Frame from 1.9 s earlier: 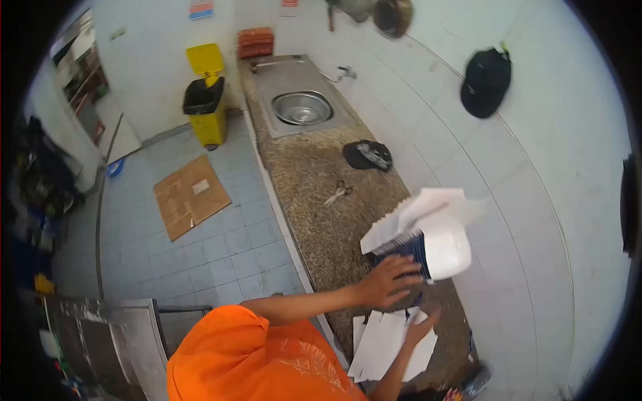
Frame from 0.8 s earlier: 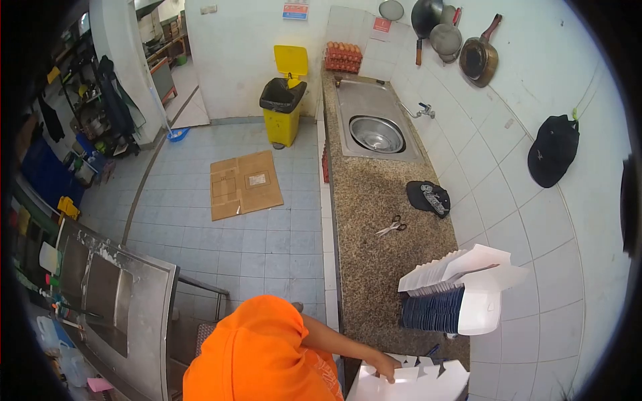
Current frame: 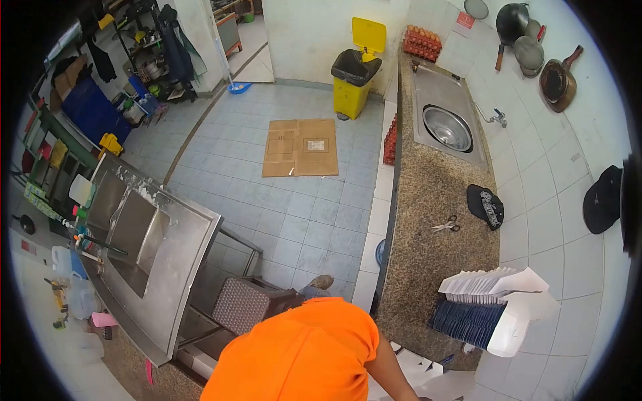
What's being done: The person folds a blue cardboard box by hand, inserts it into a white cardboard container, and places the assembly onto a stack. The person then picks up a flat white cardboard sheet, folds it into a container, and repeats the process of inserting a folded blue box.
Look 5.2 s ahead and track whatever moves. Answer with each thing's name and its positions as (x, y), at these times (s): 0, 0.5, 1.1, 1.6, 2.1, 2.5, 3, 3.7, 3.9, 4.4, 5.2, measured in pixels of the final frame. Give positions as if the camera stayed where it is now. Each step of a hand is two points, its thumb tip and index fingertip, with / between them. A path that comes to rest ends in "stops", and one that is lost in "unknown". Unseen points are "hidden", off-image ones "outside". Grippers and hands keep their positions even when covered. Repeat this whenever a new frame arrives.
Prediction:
blue and white cardboard box: hidden (447, 400) (369, 378) (385, 355) (408, 351) (394, 352) (417, 352) (372, 362) (373, 369) (397, 367) (414, 355)

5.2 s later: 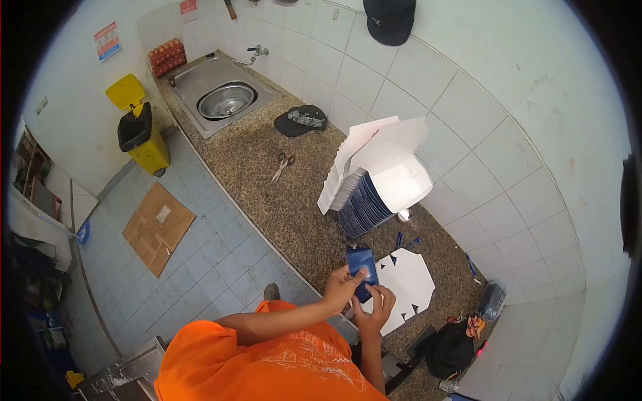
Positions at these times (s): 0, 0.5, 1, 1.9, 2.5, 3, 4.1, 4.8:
blue and white cardboard box: (361, 271) (395, 275) (405, 326) (406, 282) (419, 243) (401, 268) (428, 282) (401, 169)
left hand: (364, 269)/(366, 270) (414, 282)/(412, 295) (421, 299)/(420, 304) (370, 264)/(382, 269) (359, 303)/(379, 269) (370, 270)/(385, 265) (406, 293)/(428, 251) (389, 218)/(383, 210)
right hand: (355, 298)/(368, 289) (402, 307)/(413, 296) (431, 318)/(446, 318) (441, 286)/(444, 281) (434, 289)/(423, 282) (434, 284)/(423, 282) (427, 267)/(429, 257) (421, 169)/(427, 159)

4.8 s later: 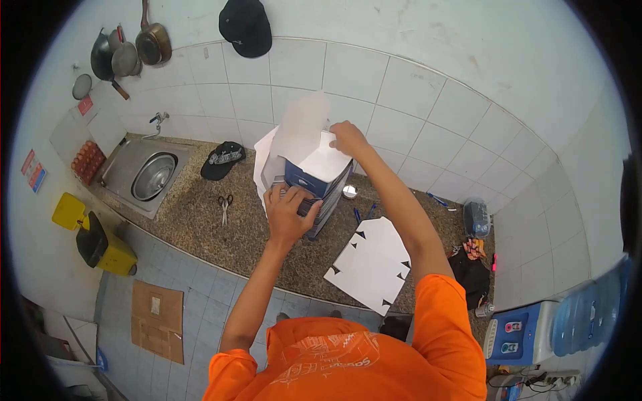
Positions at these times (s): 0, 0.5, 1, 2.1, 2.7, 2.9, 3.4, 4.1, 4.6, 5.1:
blue and white cardboard box: (369, 265) (369, 265) (369, 265) (377, 255) (386, 257) (393, 252) (404, 250) (418, 232) (413, 273) (370, 303)
left hand: (318, 202)/(308, 198) (316, 198)/(307, 195) (315, 205)/(287, 179) (327, 215)/(330, 199) (353, 263)/(354, 260) (358, 263)/(358, 256) (395, 244)/(396, 242) (419, 252)/(424, 254) (399, 279)/(400, 277) (357, 295)/(364, 280)
right hand: (332, 146)/(334, 135) (313, 178)/(317, 178) (291, 179)/(297, 172) (357, 305)/(357, 276) (371, 300)/(380, 287) (404, 288)/(407, 284) (409, 286)/(414, 276) (421, 280)/(429, 266) (434, 281)/(430, 272) (372, 304)/(377, 296)

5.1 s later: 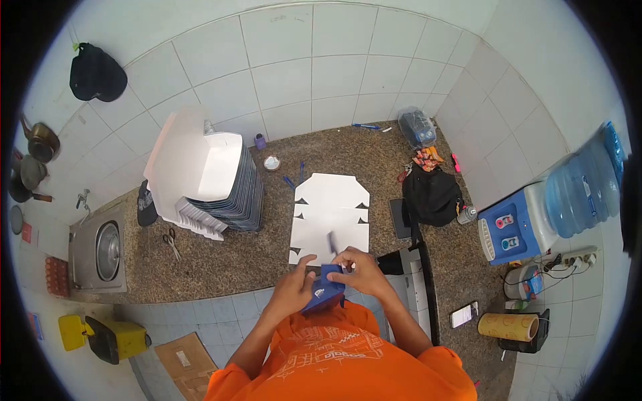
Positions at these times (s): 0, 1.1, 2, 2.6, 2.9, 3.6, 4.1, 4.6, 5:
blue and white cardboard box: (324, 281) (295, 251) (288, 281) (283, 229) (290, 232) (329, 266) (298, 247) (255, 178) (198, 161)
left hand: (311, 275)/(312, 256) (273, 268)/(275, 249) (290, 278)/(293, 270) (287, 227)/(295, 225) (310, 214)/(316, 223) (307, 259)/(315, 231) (280, 266)/(294, 240) (253, 229)/(203, 189) (224, 208)/(212, 208)
right hand: (331, 278)/(333, 266) (346, 231)/(346, 219) (294, 267)/(287, 263) (313, 244)/(312, 227) (329, 233)/(326, 215) (335, 236)/(335, 215) (324, 202)/(327, 192) (249, 176)/(248, 166) (221, 149)/(214, 131)

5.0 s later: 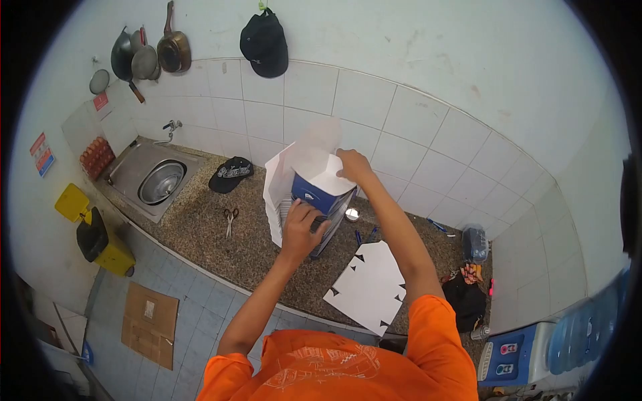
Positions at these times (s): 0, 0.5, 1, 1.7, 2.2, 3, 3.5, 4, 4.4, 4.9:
blue and white cardboard box: (367, 286) (367, 286) (367, 286) (367, 286) (367, 286) (367, 286) (375, 281) (386, 283) (416, 263) (417, 261)
left hand: (328, 222)/(320, 216) (327, 218)/(316, 219) (326, 219)/(312, 215) (318, 218)/(292, 196) (320, 222)/(295, 195) (330, 225)/(328, 208) (335, 233)/(329, 219) (356, 286)/(355, 283) (387, 297)/(380, 277) (410, 272)/(411, 272)
right hand: (337, 179)/(338, 162) (327, 195)/(328, 181) (328, 214)/(331, 208) (299, 197)/(304, 192) (295, 198)/(305, 199) (364, 154)/(359, 152) (360, 318)/(356, 300) (379, 320)/(384, 310) (371, 313)/(392, 289) (413, 297)/(421, 285)

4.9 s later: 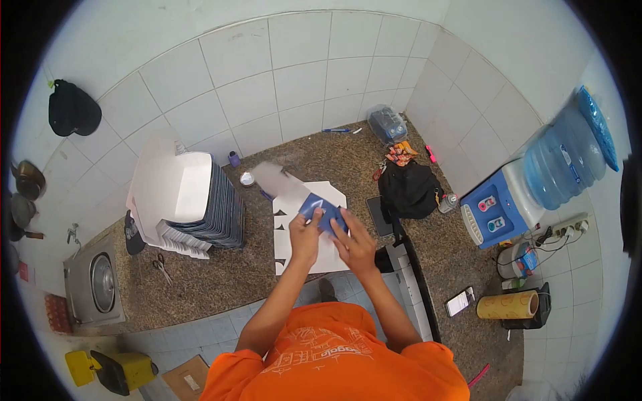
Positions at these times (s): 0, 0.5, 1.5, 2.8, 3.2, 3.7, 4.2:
blue and white cardboard box: (306, 204) (321, 198) (278, 267) (260, 288) (266, 294) (246, 248) (286, 262)
left hand: (318, 209)/(321, 207) (322, 207)/(334, 209) (281, 256)/(276, 238) (273, 274)/(282, 285) (295, 288)/(294, 291) (280, 226)/(289, 232) (277, 249)/(281, 226)
right hand: (337, 234)/(335, 219) (336, 228)/(336, 215) (285, 289)/(288, 258) (280, 264)/(275, 251) (276, 274)/(272, 270) (298, 240)/(293, 224) (317, 232)/(326, 219)

